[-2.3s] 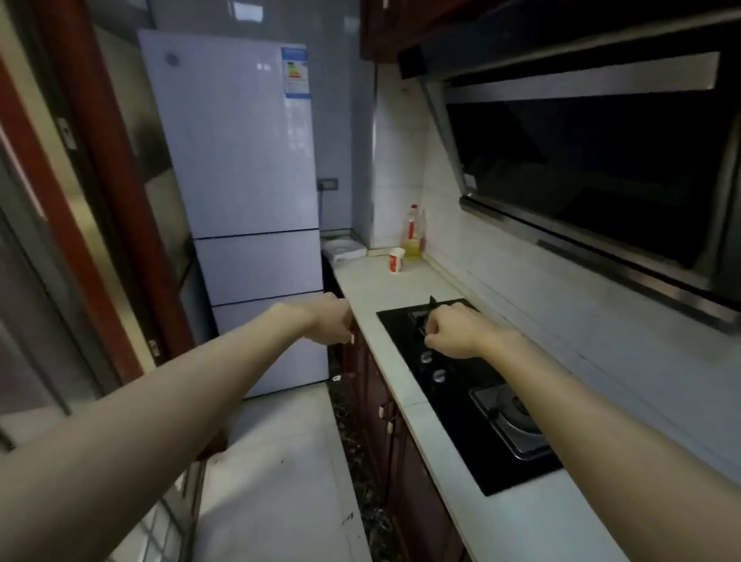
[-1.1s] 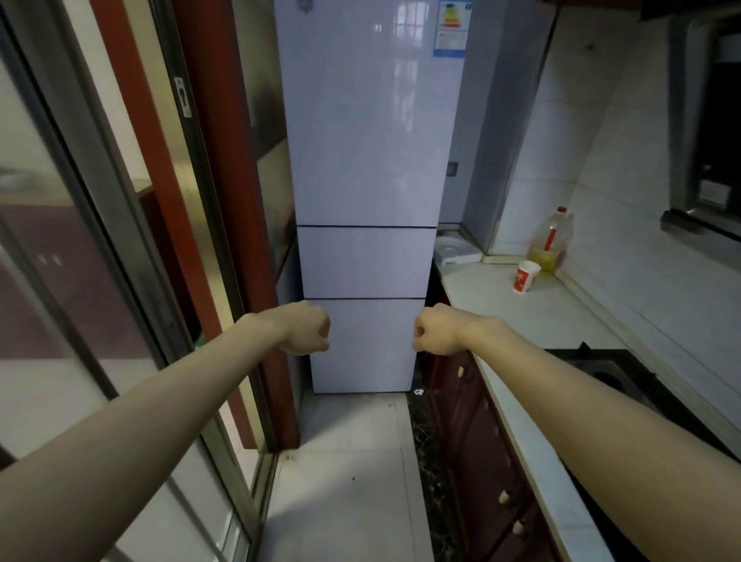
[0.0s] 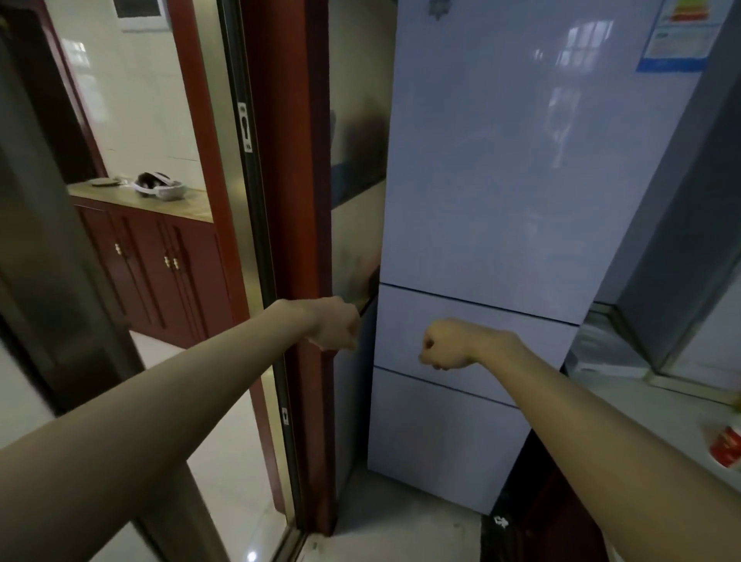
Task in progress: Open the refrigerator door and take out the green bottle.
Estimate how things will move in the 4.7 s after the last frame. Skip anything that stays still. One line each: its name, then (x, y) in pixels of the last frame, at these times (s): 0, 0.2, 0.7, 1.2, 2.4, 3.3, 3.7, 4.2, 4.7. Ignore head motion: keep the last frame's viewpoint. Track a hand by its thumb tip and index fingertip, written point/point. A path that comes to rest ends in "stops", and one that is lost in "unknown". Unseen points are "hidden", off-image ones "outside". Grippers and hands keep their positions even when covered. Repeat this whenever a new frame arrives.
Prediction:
upper refrigerator door: (515, 145) (515, 145) (515, 145) (470, 161) (472, 172) (542, 185) (600, 198) (729, 235) outside
left hand: (358, 342)/(344, 345) (355, 316)/(338, 322) (356, 298)/(346, 304) (365, 277)/(360, 283) (373, 268)/(373, 269) (394, 320)/(401, 318) (448, 337)/(441, 320) (512, 372)/(517, 372) (495, 355)/(497, 361)
right hand: (421, 355)/(439, 365) (415, 326)/(431, 331) (388, 276)/(397, 278) (380, 232)/(381, 233) (369, 251)/(373, 250) (411, 332)/(420, 332) (456, 344)/(453, 333) (530, 374)/(536, 364) (592, 374)/(598, 383)

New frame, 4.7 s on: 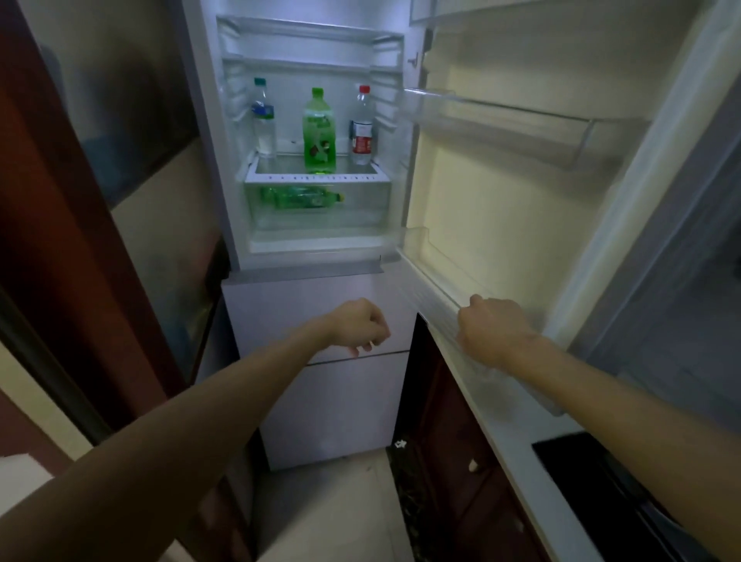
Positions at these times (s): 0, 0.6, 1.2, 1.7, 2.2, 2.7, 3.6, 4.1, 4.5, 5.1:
upper refrigerator door: (550, 174) (542, 160) (469, 165) (469, 165) (469, 165) (469, 165) (469, 165) (469, 165) (469, 165) (539, 196)
large green drink bottle: (318, 134) (318, 134) (318, 134) (318, 134) (318, 134) (322, 135) (320, 140) (322, 163) (339, 210) (361, 266)
green bottle cap: (317, 92) (317, 92) (317, 92) (317, 92) (317, 92) (320, 92) (320, 94) (328, 113) (348, 154) (378, 202)
left hand: (381, 333)/(383, 336) (336, 298)/(331, 304) (320, 237)/(313, 244) (312, 179)/(311, 183) (318, 146)/(295, 128) (333, 148)/(321, 138) (333, 151)/(312, 138) (337, 177)/(314, 160) (357, 223)/(326, 209) (380, 285)/(357, 263)
right hand: (466, 322)/(472, 328) (425, 272)/(425, 276) (378, 233)/(381, 232) (340, 187)/(346, 188) (341, 168)/(348, 168) (341, 175)/(343, 176) (344, 185)/(345, 179) (351, 201)/(356, 202) (375, 241)/(378, 240) (411, 279)/(417, 279)

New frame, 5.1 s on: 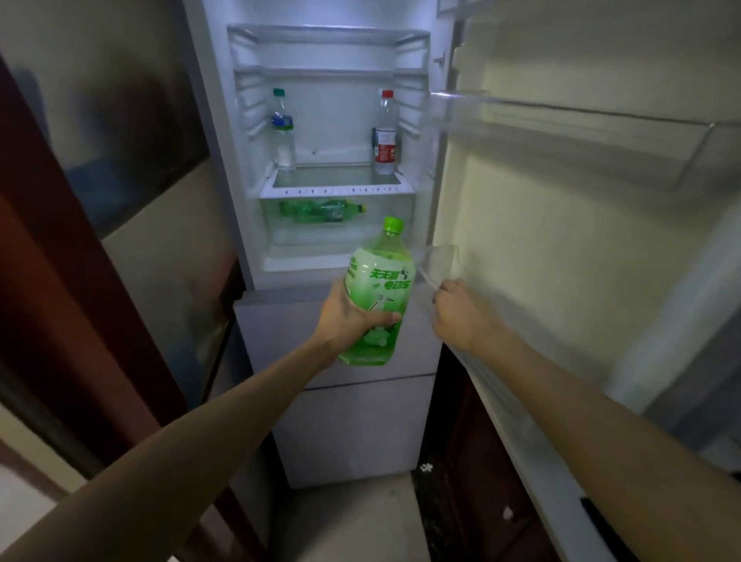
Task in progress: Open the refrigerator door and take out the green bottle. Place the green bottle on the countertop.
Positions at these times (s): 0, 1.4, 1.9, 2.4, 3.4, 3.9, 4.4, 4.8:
upper refrigerator door: (591, 209) (595, 169) (560, 177) (427, 184) (378, 142) (351, 144) (349, 163) (361, 175)
large green drink bottle: (376, 295) (574, 436) (475, 415) (309, 409) (209, 360) (261, 297) (282, 280) (283, 277)
green bottle cap: (394, 225) (640, 334) (501, 317) (304, 315) (187, 278) (253, 227) (280, 216) (281, 217)
left hand: (397, 319)/(372, 291) (647, 489)/(528, 404) (516, 438)/(439, 400) (351, 429)/(282, 396) (244, 368)/(191, 352) (288, 306)/(243, 295) (310, 287)/(269, 281) (307, 286)/(276, 281)
right hand: (435, 311)/(442, 310) outside outside/(740, 390) (468, 319)/(467, 326) (255, 252)/(204, 220) (353, 251)/(329, 218) (347, 244)/(327, 216) (339, 243)/(326, 212)

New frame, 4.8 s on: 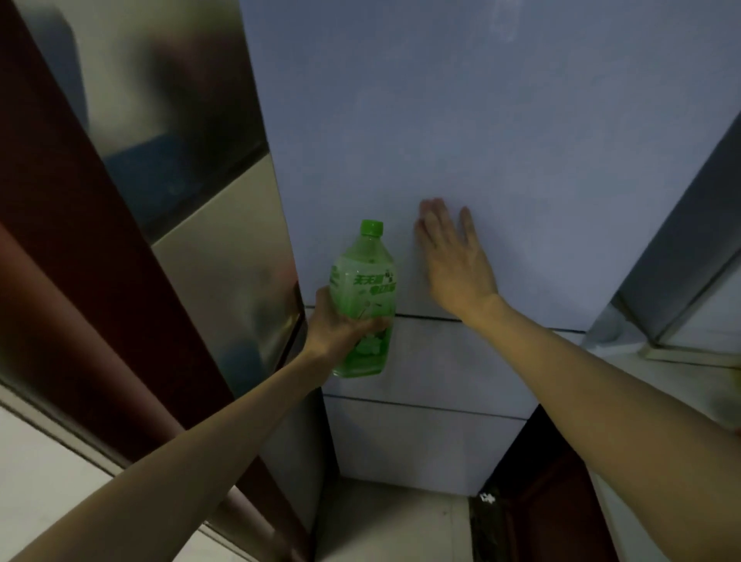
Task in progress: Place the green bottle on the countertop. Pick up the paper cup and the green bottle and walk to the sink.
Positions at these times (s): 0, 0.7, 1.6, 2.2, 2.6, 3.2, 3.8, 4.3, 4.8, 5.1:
upper refrigerator door: (475, 156) (465, 192) (465, 192) (465, 192) (465, 192) hidden hidden hidden hidden hidden
large green drink bottle: (362, 302) (515, 352) outside outside (713, 394) (716, 387) outside outside hidden hidden
green bottle cap: (372, 228) (554, 282) outside outside outside outside outside outside hidden hidden
left hand: (391, 322)/(354, 300) (533, 390)/(518, 354) outside outside/(730, 396) (723, 421)/(698, 382) (730, 414)/(695, 376) outside outside unknown
right hand: (442, 263)/(430, 218) (577, 364)/(561, 359) outside outside outside outside outside outside unknown

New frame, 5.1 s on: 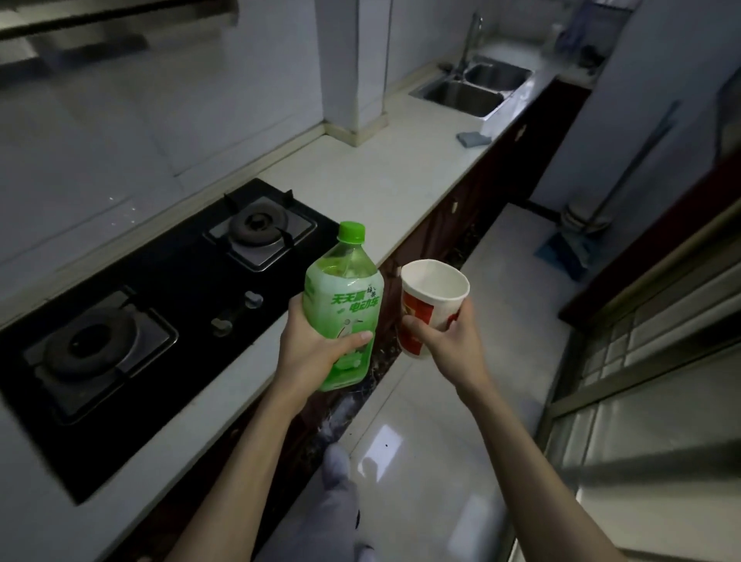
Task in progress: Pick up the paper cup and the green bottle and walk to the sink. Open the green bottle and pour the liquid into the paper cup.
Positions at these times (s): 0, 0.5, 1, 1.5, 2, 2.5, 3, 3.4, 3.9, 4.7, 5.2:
large green drink bottle: (343, 309) (367, 228) (416, 192) (478, 156) (475, 134) (445, 103) (430, 94) (427, 111) (421, 117) (417, 85) (419, 89)
red and white paper cup: (430, 306) (440, 229) (476, 198) (536, 157) (522, 137) (484, 102) (448, 98) (423, 114) (414, 126) stops
green bottle cap: (351, 233) (381, 173) (431, 145) (485, 108) (477, 93) (442, 69) (411, 64) (402, 85) (396, 93) (413, 63) (425, 49)
left hand: (369, 340)/(324, 297) (385, 251)/(353, 217) (435, 210)/(402, 185) (496, 174)/(464, 151) (495, 145)/(462, 133) (465, 111)/(432, 104) (452, 90)/(418, 102) (446, 110)/(418, 117) (440, 117)/(411, 122) (436, 99)/(410, 81) (439, 100)/(405, 87)
right hand: (404, 319)/(440, 287) (421, 239)/(455, 219) (458, 211)/(487, 192) (521, 167)/(538, 154) (508, 149)/(522, 136) (473, 115)/(482, 105) (444, 112)/(440, 107) (423, 134)/(416, 122) (410, 144)/(407, 140) (415, 33)/(424, 57) (414, 49)/(436, 50)

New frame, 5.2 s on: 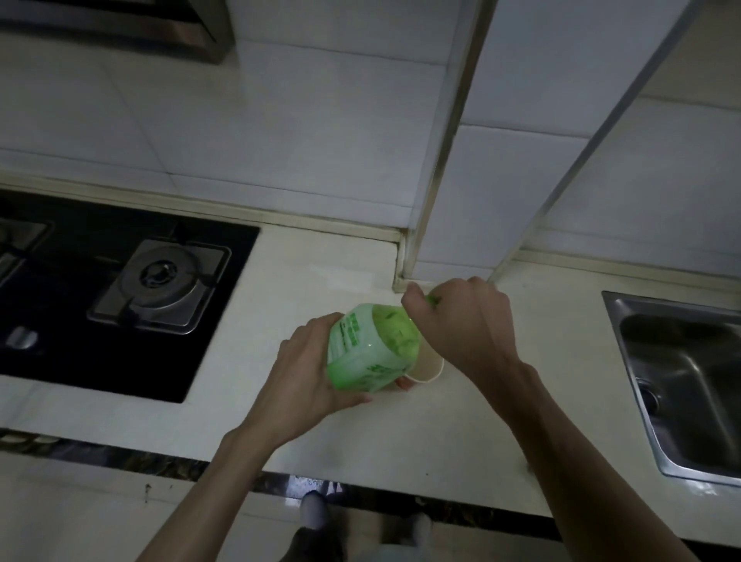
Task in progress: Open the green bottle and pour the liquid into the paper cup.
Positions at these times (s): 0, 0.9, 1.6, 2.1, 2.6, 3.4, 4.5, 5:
large green drink bottle: (370, 345) (365, 364) (344, 386) (343, 385) (351, 381) (353, 384) (357, 394) (356, 399)
green bottle cap: (432, 301) (440, 301) (415, 328) (407, 328) (415, 327) (461, 309) (473, 376) (479, 381)
left hand: (375, 402)/(350, 318) (362, 415)/(367, 334) (347, 439)/(342, 346) (348, 437)/(337, 347) (353, 434)/(344, 343) (355, 430)/(347, 348) (369, 425)/(350, 367) (370, 430)/(349, 370)
right hand: (413, 281)/(453, 324) (415, 303)/(428, 310) (392, 330)/(414, 330) (399, 340)/(387, 297) (411, 328)/(403, 287) (454, 321)/(454, 296) (468, 378)/(470, 369) (473, 383)/(476, 374)

